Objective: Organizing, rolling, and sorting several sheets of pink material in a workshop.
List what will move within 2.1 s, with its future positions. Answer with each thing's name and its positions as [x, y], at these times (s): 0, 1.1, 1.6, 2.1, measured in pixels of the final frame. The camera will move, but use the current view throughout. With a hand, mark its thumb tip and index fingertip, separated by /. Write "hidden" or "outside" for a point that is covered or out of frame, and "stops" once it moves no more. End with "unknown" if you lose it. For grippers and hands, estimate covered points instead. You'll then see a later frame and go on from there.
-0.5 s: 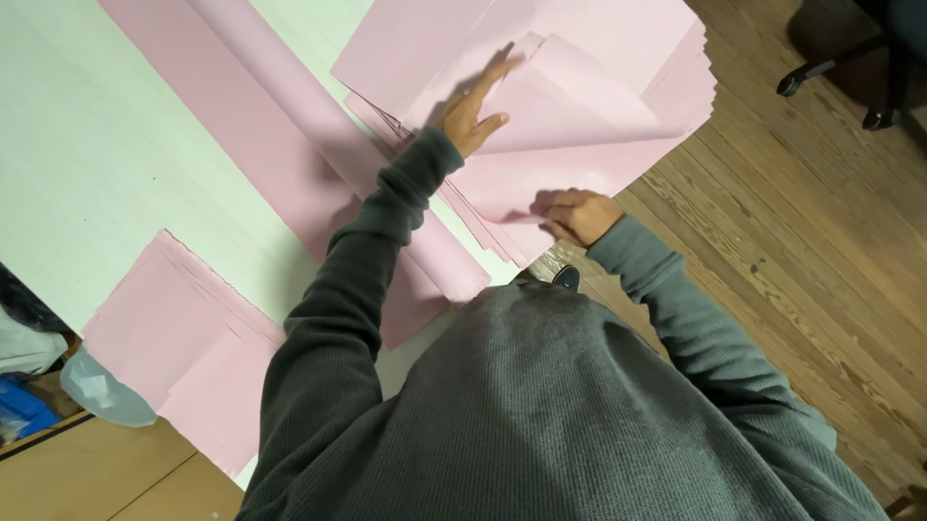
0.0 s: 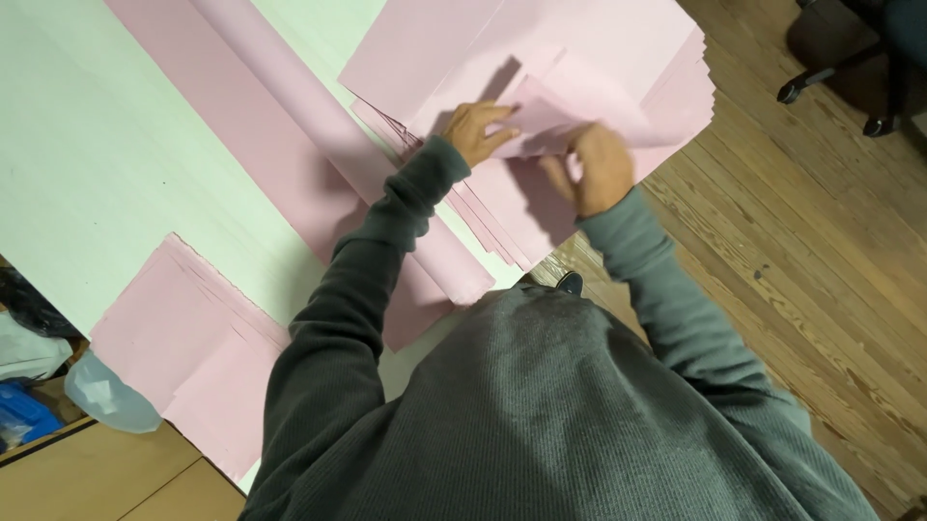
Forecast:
pink paper sheet: [579, 123] [570, 98] [562, 81] [551, 92]
pink paper sheet: hidden [621, 147] [544, 158] [549, 133]
left hand: [515, 133]/[517, 118] [503, 123]/[496, 80] [498, 90]/[492, 34] [511, 141]/[507, 101]
right hand: [544, 161]/[564, 157] [516, 185]/[536, 175] [537, 219]/[541, 218] [551, 125]/[568, 122]

